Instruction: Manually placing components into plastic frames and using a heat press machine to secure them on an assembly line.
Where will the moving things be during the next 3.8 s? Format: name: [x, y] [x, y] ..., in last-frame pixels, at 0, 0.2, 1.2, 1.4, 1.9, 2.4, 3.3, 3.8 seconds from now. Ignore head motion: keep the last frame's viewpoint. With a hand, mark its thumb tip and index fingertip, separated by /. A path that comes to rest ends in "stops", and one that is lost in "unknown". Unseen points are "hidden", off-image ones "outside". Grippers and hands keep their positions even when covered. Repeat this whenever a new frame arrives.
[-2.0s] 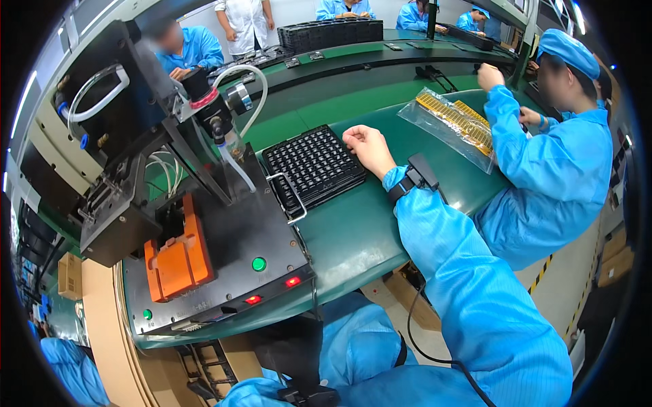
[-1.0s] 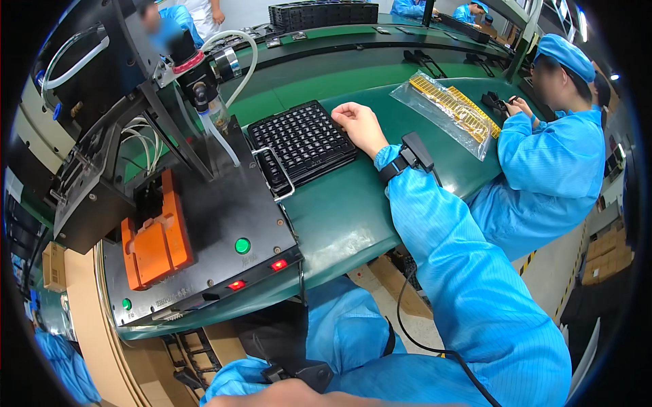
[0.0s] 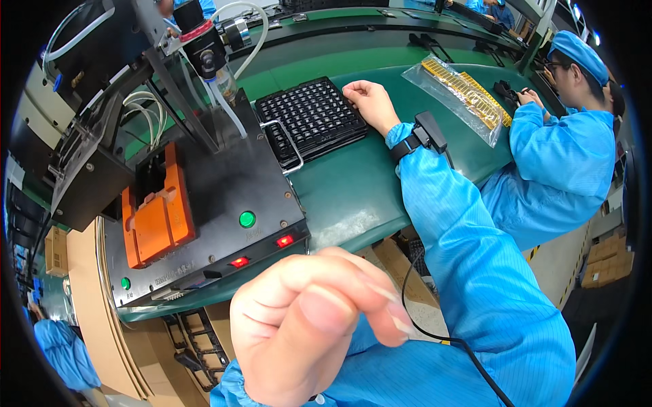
black plastic frame: [430, 47] [430, 47] [410, 31] [402, 33] [390, 35] [403, 75] [415, 139] [415, 139]
left hand: [262, 303]/[343, 296] [232, 269]/[308, 287] [264, 332]/[264, 332] [263, 327]/[261, 327] [265, 325]/[266, 324] [268, 325]/[269, 324] [262, 320]/[263, 323] [261, 320]/[262, 324]
right hand: [341, 90]/[341, 91] [336, 89]/[336, 90] [415, 54]/[417, 54] [410, 56]/[412, 55] [374, 62]/[370, 58] [401, 99]/[400, 97] [423, 124]/[424, 123] [423, 124]/[424, 122]

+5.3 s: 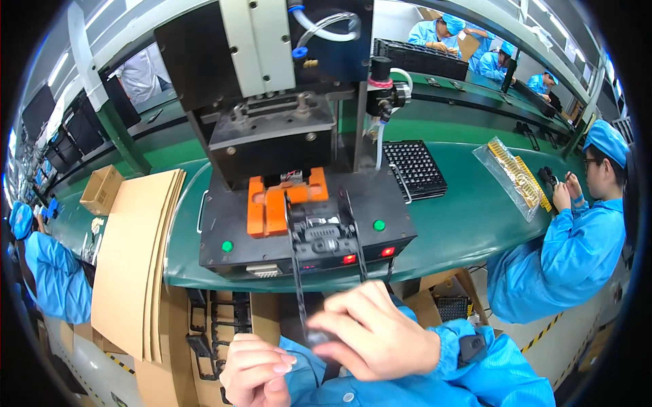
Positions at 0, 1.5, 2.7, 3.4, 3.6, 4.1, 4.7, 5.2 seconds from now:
black plastic frame: [326, 259] [291, 200] [287, 217] stops
brown cardboard sheet: [132, 254] [132, 254] [132, 254] [132, 254] [132, 254] [110, 269] outside [219, 359]
left hand: [279, 378]/[278, 364] [270, 223]/[266, 201] [243, 270]/[231, 240] [186, 312]/[179, 303] [113, 343]/[110, 343] [91, 343]/[80, 337] unknown
right hand: [323, 349]/[318, 323] [283, 264]/[284, 231] [434, 182]/[431, 180] [464, 167]/[463, 166] [469, 170]/[467, 164] [466, 176]/[464, 171] stops

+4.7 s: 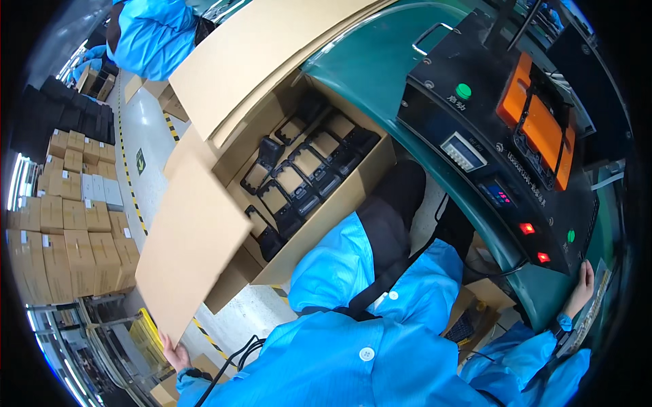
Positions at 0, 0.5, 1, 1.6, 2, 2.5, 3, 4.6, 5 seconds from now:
black plastic frame: [541, 135] [541, 135] [541, 135] [541, 135] [541, 135] [549, 132] [556, 132] hidden hidden
brown cardboard sheet: [192, 244] [278, 184] [274, 186] [293, 165] [288, 165] [325, 166] stops
left hand: [165, 336]/[160, 326] [221, 263]/[214, 252] [241, 263]/[221, 251] [319, 198]/[315, 172] [339, 171]/[347, 159] [517, 186]/[552, 157] [537, 175]/[566, 158] [361, 176]/[362, 162] [348, 171]/[354, 150]
right hand: [585, 265]/[586, 261] [583, 267]/[584, 263] [582, 269]/[583, 264] [581, 272]/[582, 267] [583, 270]/[584, 266] [579, 268]/[580, 265] [579, 269]/[579, 266] [583, 270]/[582, 268] [601, 256]/[601, 254]

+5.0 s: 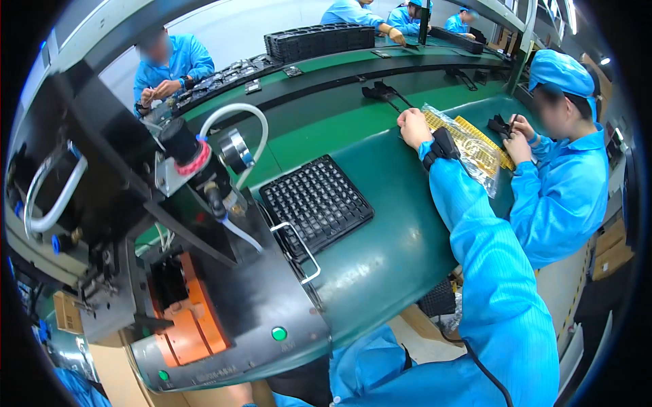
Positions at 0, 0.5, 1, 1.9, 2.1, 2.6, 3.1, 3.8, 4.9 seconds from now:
black plastic frame: [389, 100] [373, 102] [416, 201] [420, 203] [420, 203] [420, 206] [401, 311] [176, 337] [185, 352]
left hand: [243, 372]/[228, 360] [246, 369]/[228, 359] [238, 369]/[217, 361] [231, 364]/[208, 360] [230, 364]/[208, 359] [230, 365]/[206, 362] outside [188, 404]/[183, 400] [179, 386]/[156, 362]
right hand: [406, 121]/[404, 121] [365, 124]/[363, 123] [415, 248]/[414, 244] [427, 189]/[426, 185] [425, 189]/[425, 182] [425, 233]/[426, 220] [408, 376]/[399, 363] [196, 377]/[181, 360] [348, 257]/[340, 248]

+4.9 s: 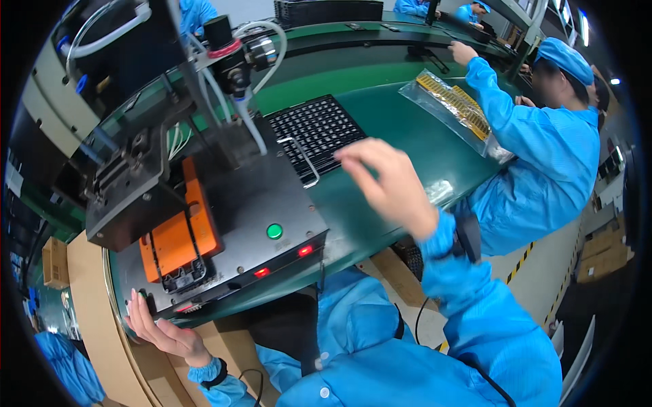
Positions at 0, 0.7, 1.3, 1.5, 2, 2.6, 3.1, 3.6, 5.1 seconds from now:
black plastic frame: [175, 249] [175, 249] [175, 249] [175, 249] [176, 263] [175, 218] [162, 224] [155, 363] [202, 338]
left hand: [158, 320]/[137, 292] [145, 326]/[129, 295] [172, 306]/[150, 289] [195, 319]/[175, 308] [234, 297]/[223, 283] [223, 269]/[200, 241] [165, 270]/[169, 248] outside [234, 341]/[219, 333]
right hand: [351, 171]/[344, 163] [325, 133]/[323, 129] [380, 105]/[377, 101] [382, 105]/[380, 101] [380, 105]/[379, 105] [370, 110]/[369, 107] [367, 111]/[365, 108] [375, 110]/[373, 109] [397, 116]/[396, 116]

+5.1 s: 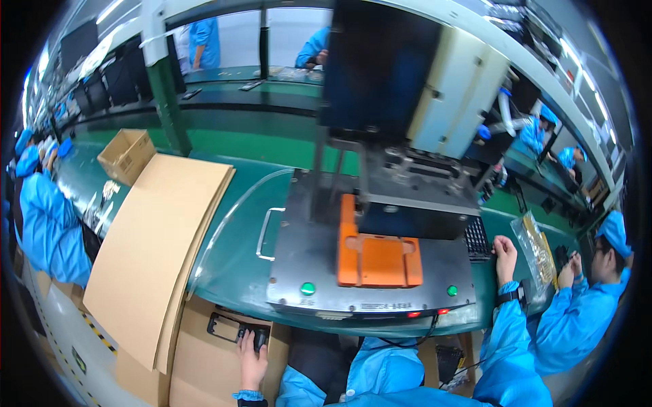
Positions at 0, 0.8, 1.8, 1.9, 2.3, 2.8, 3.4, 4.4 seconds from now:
black plastic frame: [236, 330] hidden [232, 329] [230, 327] [232, 330] [233, 329] [233, 328] [298, 338]
black plastic frame: [515, 193] [506, 189] [493, 254] [492, 263] [492, 263] [492, 263] [492, 263] [502, 302]
left hand: [264, 348]/[252, 333] [261, 346]/[242, 335] [276, 341]/[254, 328] [276, 341]/[255, 326] [275, 342]/[254, 326] [274, 341]/[256, 325] [275, 341]/[256, 323] [288, 371]/[288, 356]
right hand: [497, 239]/[495, 239] [510, 205]/[510, 205] [480, 289]/[481, 286] [491, 286]/[491, 282] [503, 254]/[502, 252] [501, 255]/[501, 253] [496, 257]/[497, 254] [482, 366]/[497, 338]

